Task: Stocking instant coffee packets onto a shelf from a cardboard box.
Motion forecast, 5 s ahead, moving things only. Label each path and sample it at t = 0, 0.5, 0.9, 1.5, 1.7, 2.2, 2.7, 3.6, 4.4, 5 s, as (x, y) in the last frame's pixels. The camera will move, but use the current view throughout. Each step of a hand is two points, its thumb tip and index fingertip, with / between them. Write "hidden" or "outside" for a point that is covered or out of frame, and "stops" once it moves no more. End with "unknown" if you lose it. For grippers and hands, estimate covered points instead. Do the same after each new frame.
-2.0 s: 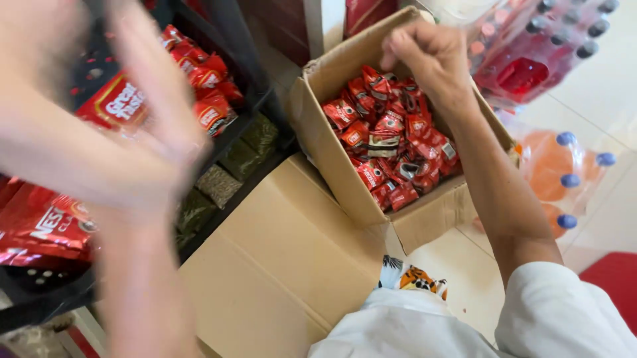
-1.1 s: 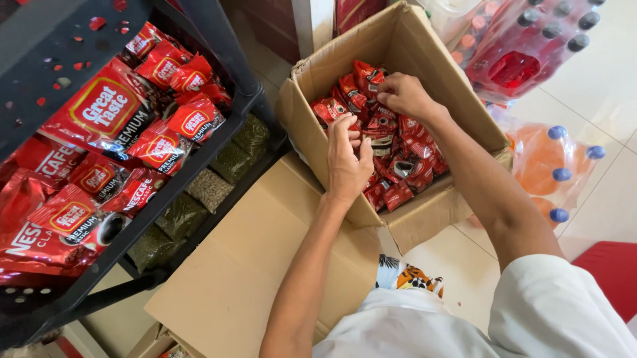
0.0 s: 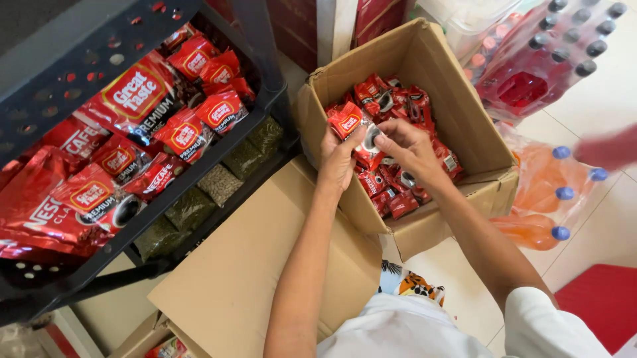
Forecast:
red Great Taste coffee packet: (356, 132) (363, 134) (362, 128) (367, 130) (368, 130) (370, 131) (372, 131) (376, 136) (315, 102) outside
left hand: (360, 128)/(351, 111) (351, 123)/(357, 117) (360, 133)/(346, 125) (362, 134)/(352, 126) (362, 134)/(353, 125) (364, 136)/(354, 127) (368, 135)/(358, 125) (371, 139)/(361, 125) (318, 156)/(281, 118) outside
right hand: (379, 140)/(375, 132) (380, 140)/(380, 124) (380, 140)/(382, 119) (380, 139)/(386, 124) (380, 140)/(387, 126) (381, 142)/(388, 126) (383, 140)/(389, 127) (387, 136)/(392, 131) (331, 130)/(334, 81) outside

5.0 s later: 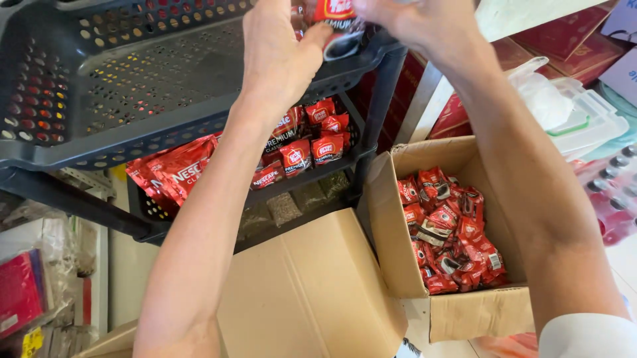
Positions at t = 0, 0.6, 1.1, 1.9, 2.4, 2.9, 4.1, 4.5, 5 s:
red Great Taste coffee packet: (339, 20) (338, 30) (334, 31) (335, 30) (341, 29) (348, 45) hidden hidden hidden
left hand: (328, 27)/(318, 5) (332, 44)/(319, 27) (336, 55)/outside (339, 56)/(326, 11) (347, 55)/(336, 9) (342, 32)/(321, 30) unknown
right hand: (367, 9)/outside (351, 28)/(360, 20) (353, 24)/(345, 3) (354, 23)/(354, 9) (363, 21)/(364, 16) (436, 63)/(443, 48) (450, 206)/(450, 195) (463, 228)/(471, 216) (456, 235)/(458, 222)

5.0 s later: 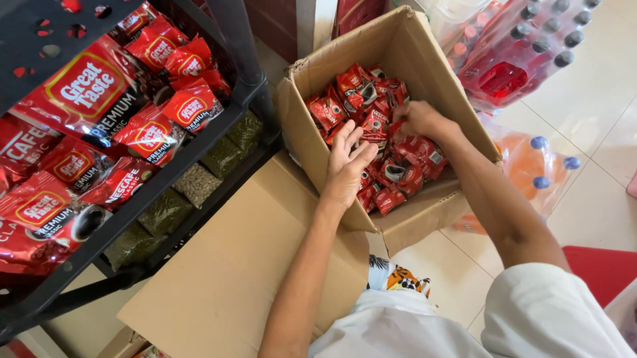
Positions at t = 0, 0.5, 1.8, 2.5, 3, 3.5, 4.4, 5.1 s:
red Great Taste coffee packet: (400, 129) (383, 129) (376, 122) (368, 119) (363, 116) (364, 120) (366, 118) (371, 120)
left hand: (372, 147)/(352, 122) (384, 150)/(362, 113) (376, 143)/(362, 116) (362, 136)/(353, 115) (353, 132)/(346, 112) (357, 136)/(353, 111) (362, 138)/(360, 112) (365, 140)/(364, 119)
right hand: (398, 139)/(397, 124) (386, 120)/(385, 109) (391, 129)/(393, 125) (395, 120)/(390, 118) (397, 159)/(401, 152) (402, 121)/(401, 111) (387, 162)/(399, 154) (389, 159)/(386, 151)

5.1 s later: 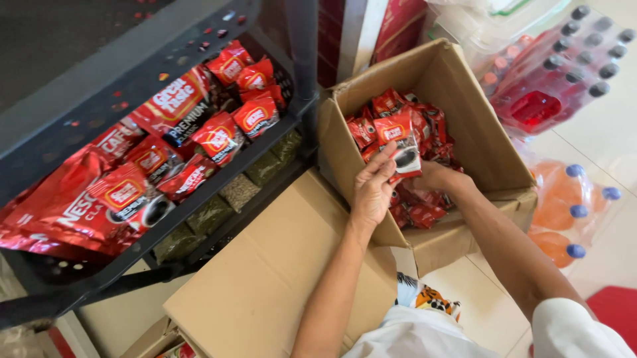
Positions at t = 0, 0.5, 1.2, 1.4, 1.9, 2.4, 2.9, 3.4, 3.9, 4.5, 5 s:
red Great Taste coffee packet: (398, 145) (399, 144) (396, 146) (402, 148) (401, 146) (370, 142) (370, 146) (357, 153) (359, 155) (362, 148) (312, 165)
left hand: (391, 164)/(391, 145) (392, 162)/(392, 143) (392, 166)/(378, 135) (394, 166)/(382, 142) (393, 162)/(385, 140) (364, 160)/(355, 136) (365, 165)/(353, 147) (359, 179)/(336, 155) (360, 180)/(337, 171) (355, 176)/(346, 169) (319, 193)/(290, 179)
right hand: (410, 184)/(408, 177) (411, 193)/(405, 182) (410, 157)/(408, 145) (418, 138)/(425, 119) (416, 137)/(411, 130) (405, 135)/(396, 133) (387, 159)/(382, 145) (385, 166)/(380, 150) (377, 166)/(376, 158) (375, 162)/(372, 149) (338, 190)/(333, 168)

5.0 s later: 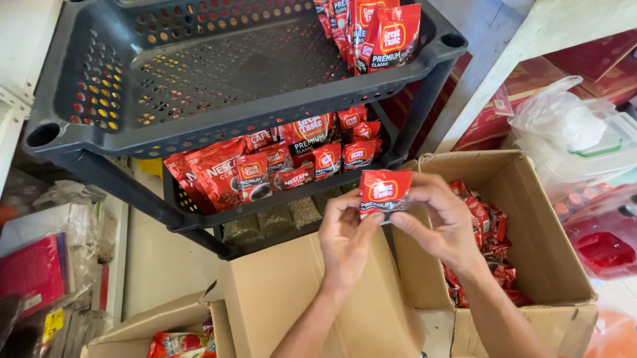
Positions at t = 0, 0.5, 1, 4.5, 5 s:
red Great Taste coffee packet: (384, 195) (353, 191) (345, 192) (270, 8) (272, 7)
left hand: (381, 218)/(363, 200) (351, 213)/(335, 194) (350, 220)/(355, 198) (266, 18)/outside unknown
right hand: (398, 218)/(400, 200) (378, 210)/(385, 197) (372, 217)/(368, 203) unknown

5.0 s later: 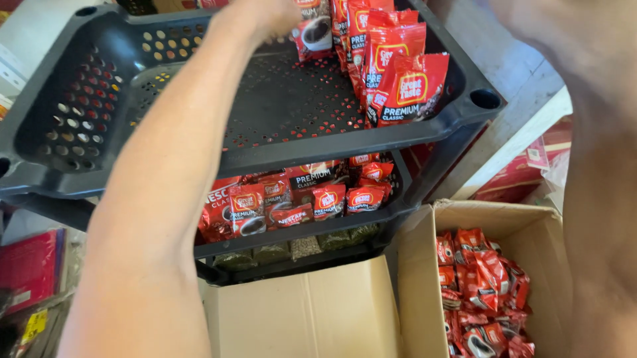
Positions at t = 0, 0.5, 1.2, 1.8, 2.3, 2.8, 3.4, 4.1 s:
crumpled red coffee packet: (488, 278) (488, 278) (488, 278) (481, 283) (479, 275) (482, 274) (472, 276) (477, 278)
right hand: (525, 44)/(526, 39) (529, 233)/(530, 227) (502, 283)/(500, 275) (476, 274)/(488, 263) (481, 274)/(488, 267) (501, 274)/(500, 264) (500, 274)/(497, 277) (512, 275)/(509, 276)

